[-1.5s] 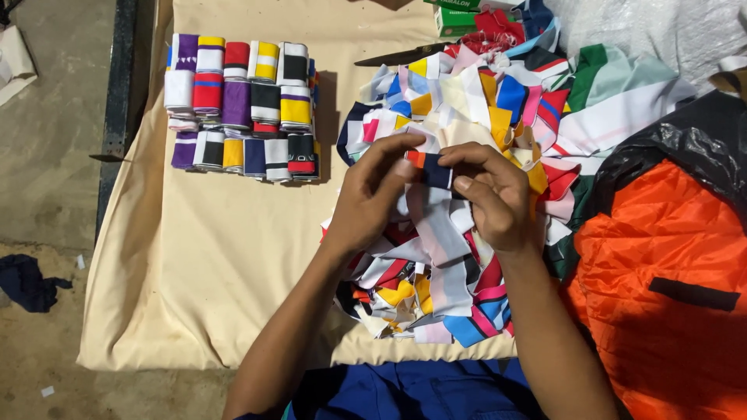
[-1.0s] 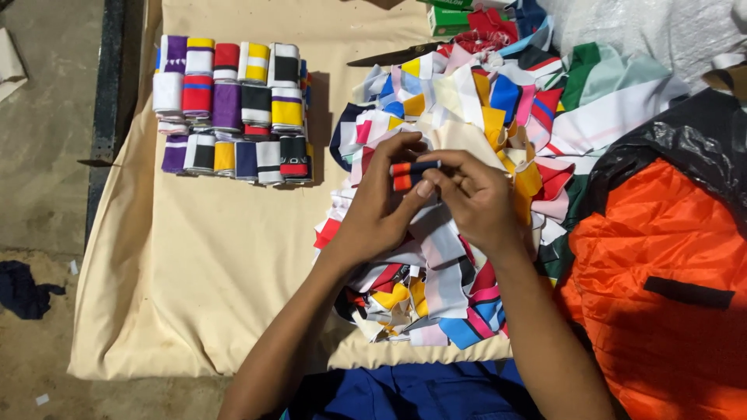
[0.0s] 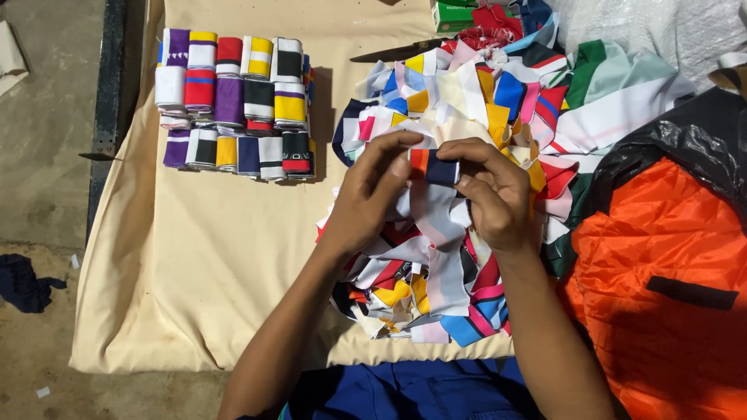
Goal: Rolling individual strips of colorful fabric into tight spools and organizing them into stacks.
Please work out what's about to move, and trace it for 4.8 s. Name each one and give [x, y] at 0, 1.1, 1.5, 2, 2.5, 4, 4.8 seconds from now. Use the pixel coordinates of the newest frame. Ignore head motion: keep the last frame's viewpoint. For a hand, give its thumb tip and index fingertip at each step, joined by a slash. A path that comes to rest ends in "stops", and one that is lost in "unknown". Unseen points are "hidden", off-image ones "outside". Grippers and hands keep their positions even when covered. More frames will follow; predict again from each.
left hand: [403, 159]/[419, 133] [414, 171]/[413, 150] [411, 174]/[415, 144] [419, 165]/[418, 150] [416, 175]/[415, 154] [416, 173]/[423, 150] [421, 173]/[423, 149]
right hand: [460, 174]/[447, 153] [440, 173]/[435, 156] [460, 175]/[444, 157] [439, 171]/[435, 154] stops

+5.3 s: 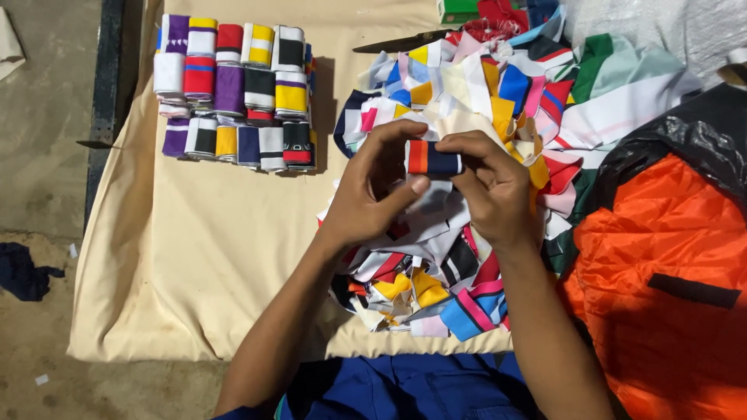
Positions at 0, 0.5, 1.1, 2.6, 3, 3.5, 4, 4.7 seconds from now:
navy, orange and white fabric strip: [433, 157] [433, 153] [431, 155] [429, 154] [434, 163] [425, 155] [429, 159] [393, 157]
left hand: [428, 180]/[420, 124] [427, 165]/[425, 134] [416, 160]/[424, 144] [419, 159]/[422, 145] [418, 163]/[418, 136] [421, 158]/[417, 142] [417, 168]/[422, 148] [391, 168]/[387, 153]
right hand: [450, 162]/[442, 149] [444, 159]/[441, 140] [444, 168]/[440, 146] [446, 162]/[439, 149] [450, 169]/[445, 152] [435, 165]/[434, 140] [433, 168]/[431, 150] [408, 160]/[417, 121]

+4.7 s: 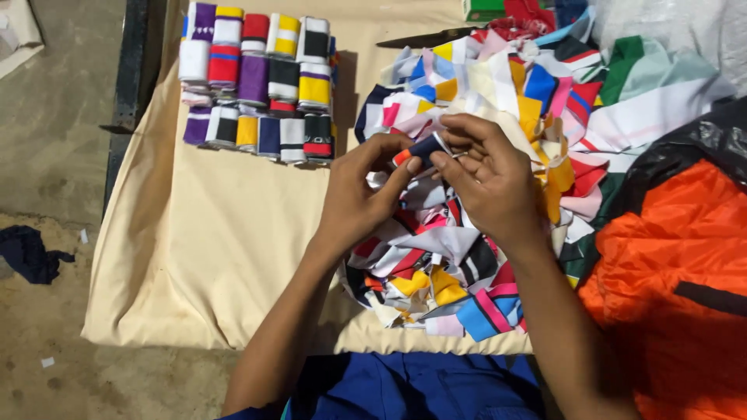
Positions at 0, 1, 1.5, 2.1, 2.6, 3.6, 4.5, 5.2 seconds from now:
navy, orange and white fabric strip: [420, 150] [280, 147] [284, 146] [284, 138] [292, 138] stops
white fabric strip with red and black stripes: hidden hidden hidden hidden hidden [496, 170] [502, 155] [512, 193]
left hand: [419, 161]/[416, 146] [269, 167]/[270, 159] [273, 165]/[274, 154] [283, 161]/[272, 144] [276, 166]/[267, 144] [442, 197]/[451, 150] [477, 175]/[473, 154] [429, 191]/[450, 167]
right hand: [436, 154]/[448, 115] [285, 131]/[280, 128] [288, 133]/[276, 135] [290, 156]/[292, 140] [349, 247]/[335, 195] [492, 173]/[497, 140] [501, 142]/[493, 150] [584, 108]/[553, 134]

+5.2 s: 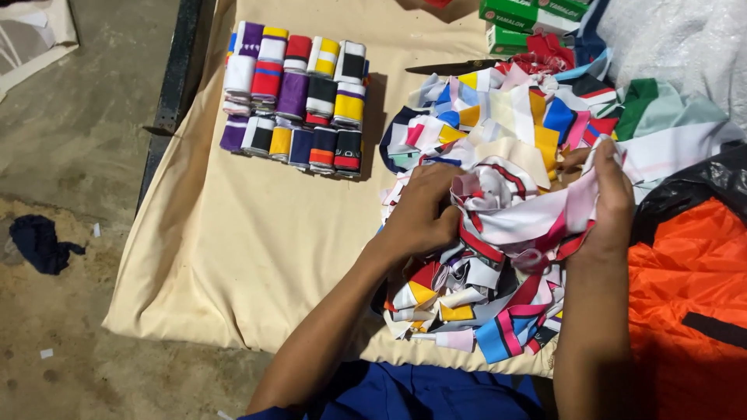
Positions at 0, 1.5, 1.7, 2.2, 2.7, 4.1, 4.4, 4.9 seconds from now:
white fabric strip with red and black stripes: [531, 216] [526, 173] [519, 157] [498, 165] [527, 194] [553, 206] [555, 213] [543, 205]
left hand: [452, 209]/[472, 187] [467, 162]/[480, 142] [447, 155]/[479, 137] [495, 172]/[523, 125] [514, 230]/[549, 193] [525, 259]/[519, 249] [504, 296]/[480, 288] [521, 244]/[521, 234]
right hand: [604, 142]/[572, 164] [588, 177]/[581, 161] [597, 158]/[591, 151] [543, 209]/[531, 154] [580, 196]/[558, 232] [546, 216]/[491, 180] [560, 161]/[512, 140] [518, 199]/[477, 181]

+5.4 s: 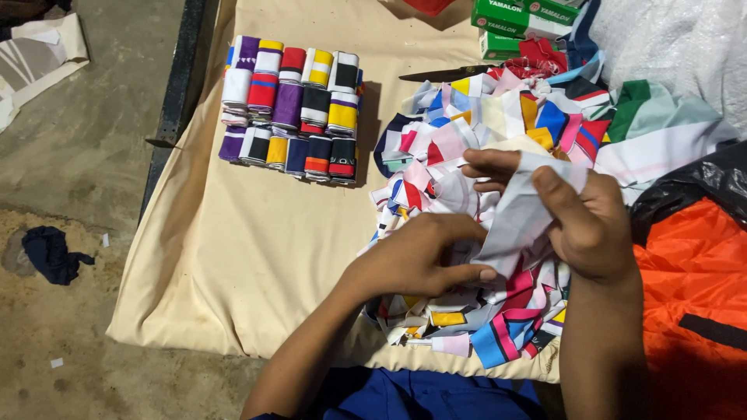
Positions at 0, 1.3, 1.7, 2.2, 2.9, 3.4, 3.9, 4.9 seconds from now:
white fabric strip with red and black stripes: [531, 204] [493, 203] [483, 203] [476, 168] [479, 164] [479, 175] [475, 184] [471, 179]
left hand: [492, 277]/[487, 253] [498, 234]/[484, 225] [490, 217]/[485, 220] [487, 181]/[462, 203] [470, 179]/[474, 166] [454, 179]/[472, 169] [459, 182]/[471, 175] [470, 174]/[474, 166]
right hand: [536, 171]/[484, 158] [490, 186]/[455, 179] [487, 185]/[456, 173] [489, 189]/[488, 165] [492, 180]/[490, 167] [500, 183]/[497, 174] [506, 192]/[484, 188] [482, 187]/[479, 184]

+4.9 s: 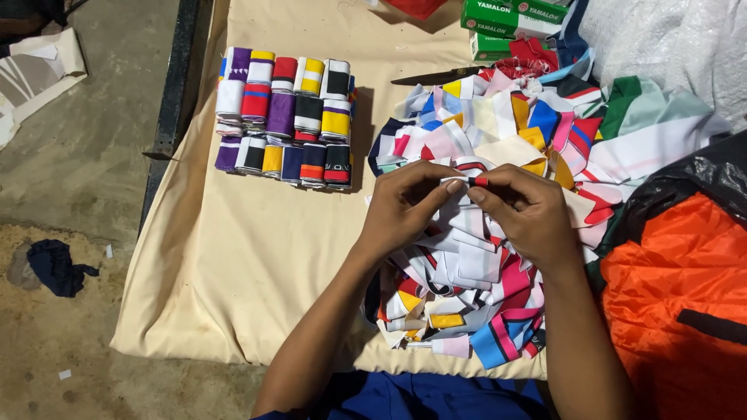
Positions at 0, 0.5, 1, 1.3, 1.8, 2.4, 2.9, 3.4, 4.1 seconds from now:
right hand: [475, 190]/[472, 187] [475, 190]/[472, 185] [478, 194]/[475, 189] [480, 189]/[475, 183] [487, 184]/[481, 177] [477, 183]/[473, 183] [482, 181]/[474, 186] [484, 182]/[468, 199] [488, 181]/[472, 190]

